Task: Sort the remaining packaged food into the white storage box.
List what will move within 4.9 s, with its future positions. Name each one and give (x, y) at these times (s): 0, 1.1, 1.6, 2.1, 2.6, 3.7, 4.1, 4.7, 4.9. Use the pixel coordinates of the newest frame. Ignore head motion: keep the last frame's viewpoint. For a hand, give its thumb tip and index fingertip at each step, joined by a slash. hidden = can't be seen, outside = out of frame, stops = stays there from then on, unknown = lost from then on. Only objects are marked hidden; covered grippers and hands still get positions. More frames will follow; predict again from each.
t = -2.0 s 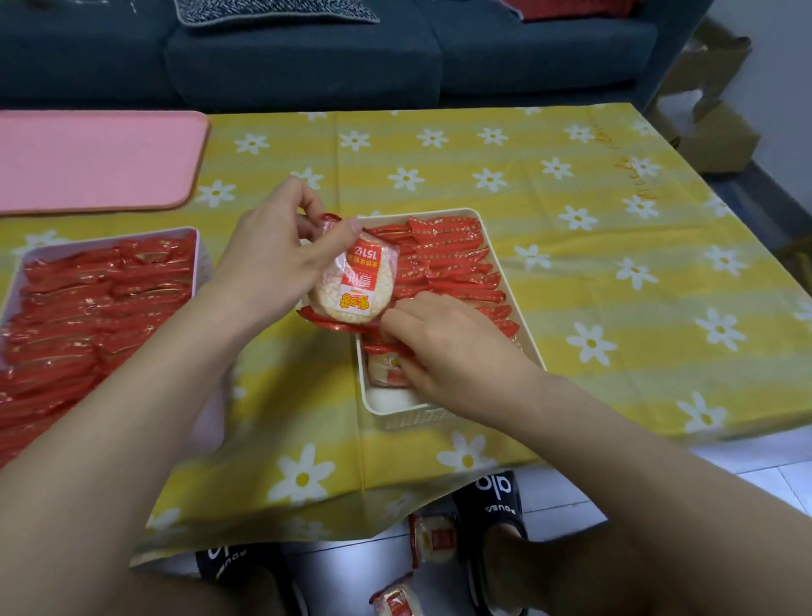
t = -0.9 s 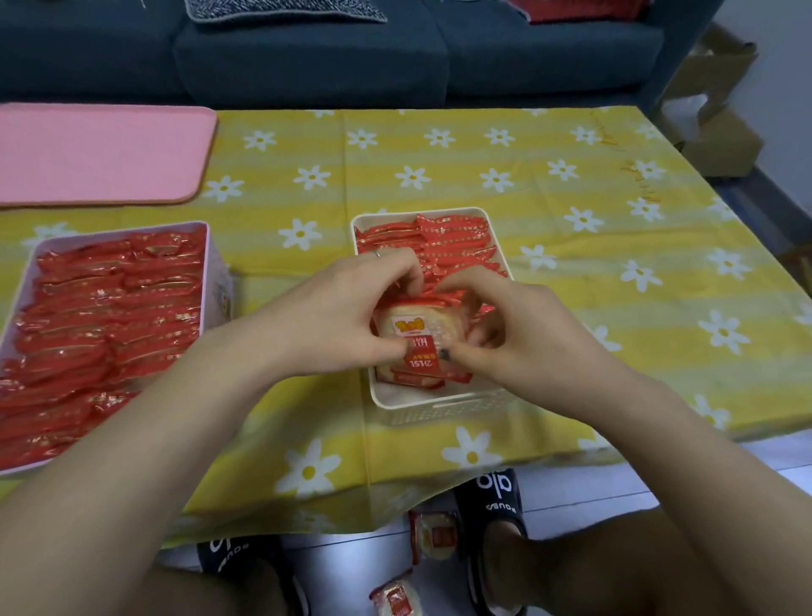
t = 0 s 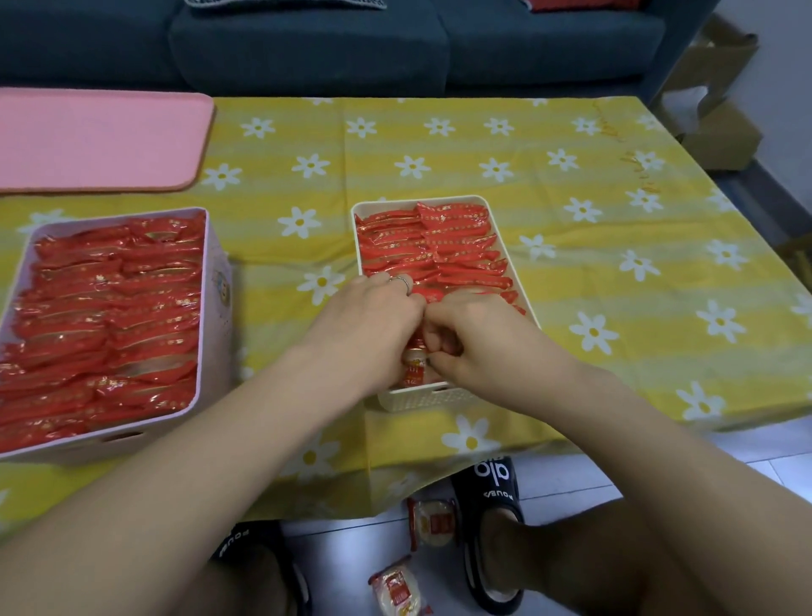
red-edged rice cracker packet: (414, 362) (398, 335) (398, 335) (398, 335) (398, 335) (398, 335) hidden hidden hidden
red-edged rice cracker packet: (433, 522) (433, 522) (430, 513) (431, 520) (439, 541) (557, 584) (576, 319) (534, 338) (511, 350)
red-edged rice cracker packet: (398, 589) (398, 589) (423, 600) (411, 593) outside outside (467, 395) (457, 394) (452, 379)
left hand: (407, 342)/(417, 312) (424, 568)/(407, 503) (412, 583)/(410, 528) (425, 547)/(415, 557) (408, 610)/(402, 540) (445, 533)/(434, 497) (430, 341)/(404, 307) (416, 374)/(416, 344) (414, 369)/(416, 343)
right hand: (443, 357)/(444, 357) (456, 534)/(454, 485) (445, 538)/(428, 494) (438, 526)/(436, 501) (440, 546)/(426, 532) (526, 510)/(512, 487) (567, 288)/(560, 260) (548, 318)/(520, 295) (532, 333)/(503, 313)

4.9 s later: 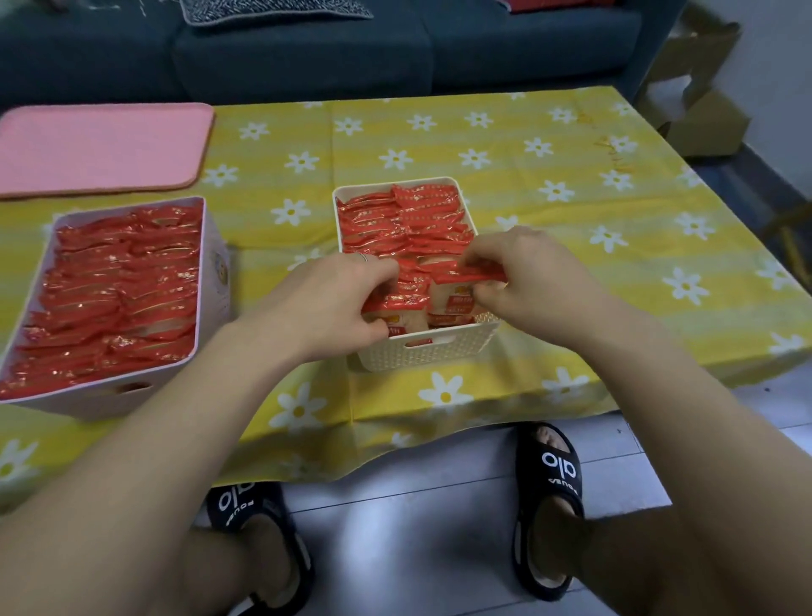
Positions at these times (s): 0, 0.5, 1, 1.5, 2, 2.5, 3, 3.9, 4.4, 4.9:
red-edged rice cracker packet: (457, 291) (443, 273) (475, 293) hidden hidden hidden hidden hidden hidden hidden
red-edged rice cracker packet: (400, 309) (418, 309) (452, 308) (457, 309) (461, 307) (455, 306) hidden hidden hidden hidden
left hand: (385, 324)/(385, 300) (411, 322)/(406, 297) (452, 315)/(441, 299) (434, 301)/(434, 300) (437, 314)/(428, 307) (449, 319)/(422, 298) (429, 313)/(413, 226) (417, 295)/(395, 247) (410, 308)/(398, 234) (423, 323)/(401, 228)
right hand: (487, 287)/(463, 271) (474, 300)/(471, 279) (494, 292)/(471, 282) (481, 306)/(475, 298) (481, 294)/(479, 295) (479, 292)/(473, 287) (458, 295)/(458, 302) (409, 270)/(411, 240) (400, 263)/(411, 222) (422, 278)/(458, 314)

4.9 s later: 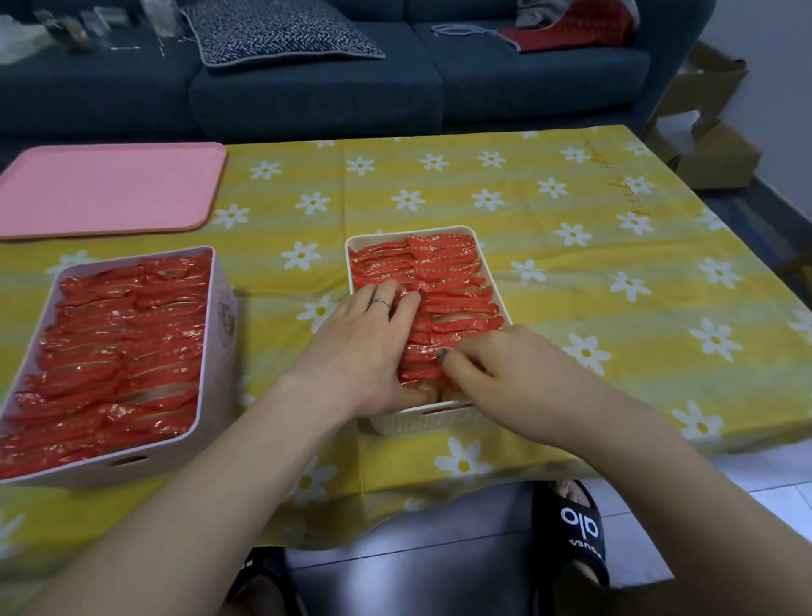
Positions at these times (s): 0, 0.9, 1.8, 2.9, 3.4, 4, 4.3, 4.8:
left hand: (441, 388)/(417, 284) (426, 380)/(410, 295) (398, 311)/(366, 253) (372, 276)/(365, 284) (413, 367)/(370, 262) (361, 322)/(379, 274) (367, 316)/(370, 269) (361, 300)/(386, 307)
right hand: (443, 347)/(482, 389) (429, 379)/(445, 406) (465, 314)/(478, 268) (482, 299)/(483, 280) (420, 347)/(426, 365) (339, 389)/(371, 405) (357, 395)/(382, 414) (489, 285)/(470, 305)

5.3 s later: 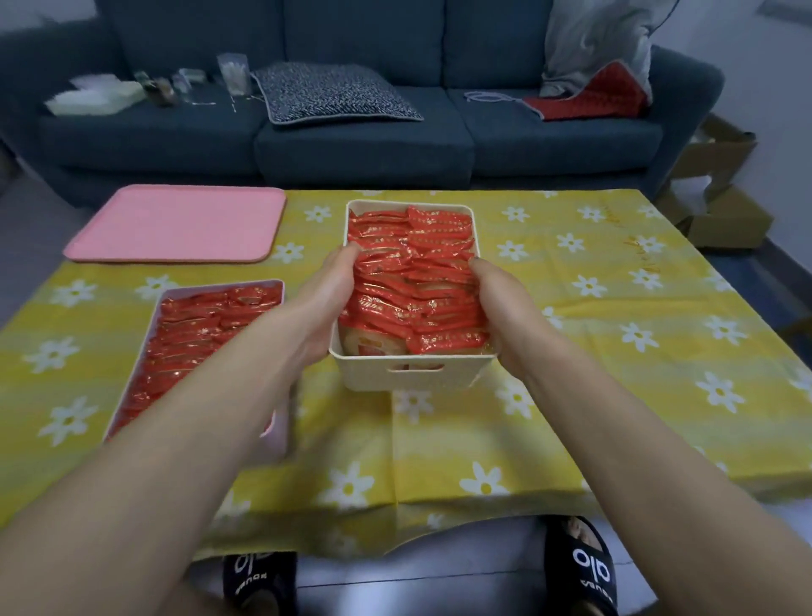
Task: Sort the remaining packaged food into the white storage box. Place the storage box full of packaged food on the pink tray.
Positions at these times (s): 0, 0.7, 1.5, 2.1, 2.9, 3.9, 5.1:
white storage box: (411, 292) (204, 164) (216, 190) stops
lilac storage box full of packets: (197, 356) (197, 356) (197, 356) (197, 356) (207, 364) outside (101, 191)
left hand: (359, 245)/(387, 267) (173, 118)/(188, 145) (174, 151)/(198, 170) (177, 163)/(200, 181) (147, 262)/(155, 299) outside (68, 158)/(91, 191)
right hand: (466, 263)/(437, 275) (262, 139)/(245, 152) (252, 165)/(243, 179) (249, 174)/(240, 189) (290, 272)/(283, 299) (19, 129)/(52, 145) (139, 158)/(178, 170)

